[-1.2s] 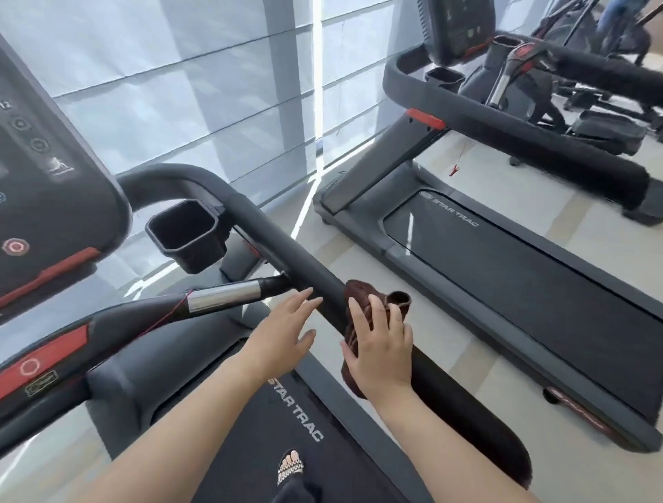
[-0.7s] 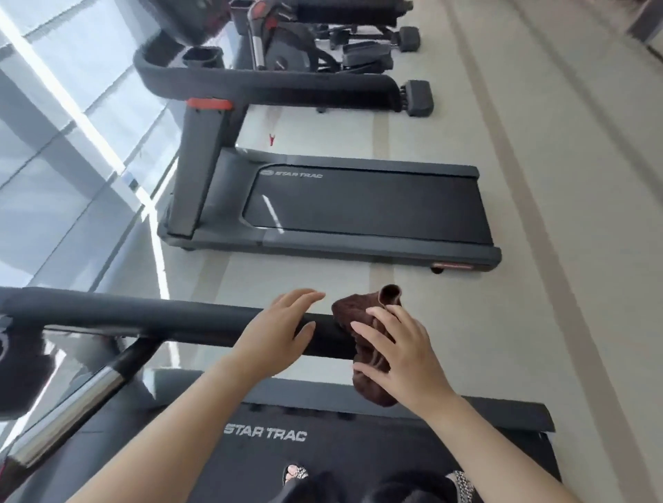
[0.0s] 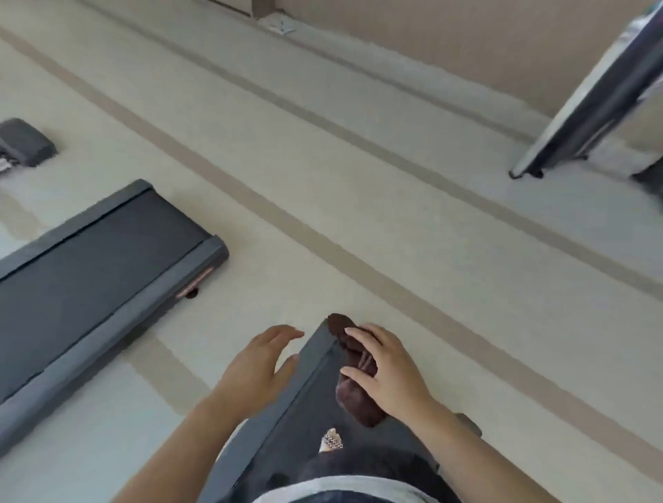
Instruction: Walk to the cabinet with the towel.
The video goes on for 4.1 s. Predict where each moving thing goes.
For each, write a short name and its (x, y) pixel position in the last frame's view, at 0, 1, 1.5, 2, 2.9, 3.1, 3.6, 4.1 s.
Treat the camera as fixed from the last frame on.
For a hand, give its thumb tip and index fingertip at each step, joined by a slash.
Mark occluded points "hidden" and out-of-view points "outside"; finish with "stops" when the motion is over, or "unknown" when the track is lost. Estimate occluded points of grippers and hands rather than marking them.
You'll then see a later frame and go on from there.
dark brown towel: (355, 370) (503, 154) (476, 83) (472, 33) outside outside outside outside
left hand: (298, 352)/(305, 329) (480, 138)/(482, 135) (457, 79)/(453, 79) (457, 28)/(456, 29) outside outside outside outside
right hand: (343, 365)/(347, 328) (501, 145)/(511, 132) (473, 77)/(477, 66) (471, 27)/(476, 20) outside outside outside outside

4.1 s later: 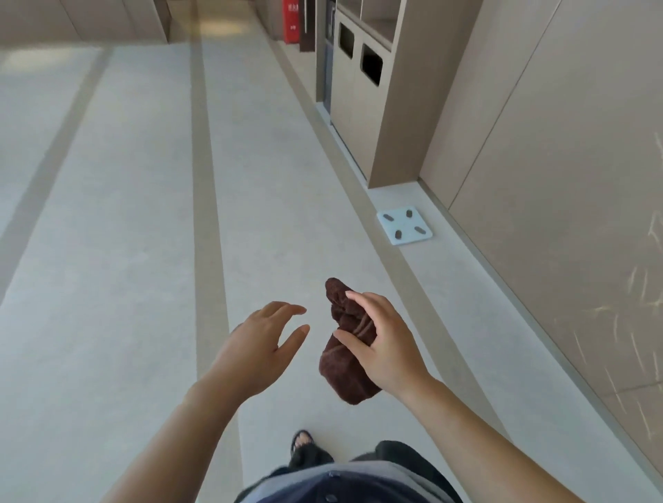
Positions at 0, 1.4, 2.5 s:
dark brown towel: (349, 344) (329, 43) (381, 5)
left hand: (306, 326)/(307, 310) (321, 41)/(324, 45) outside
right hand: (337, 329)/(345, 292) (326, 38)/(334, 32) outside

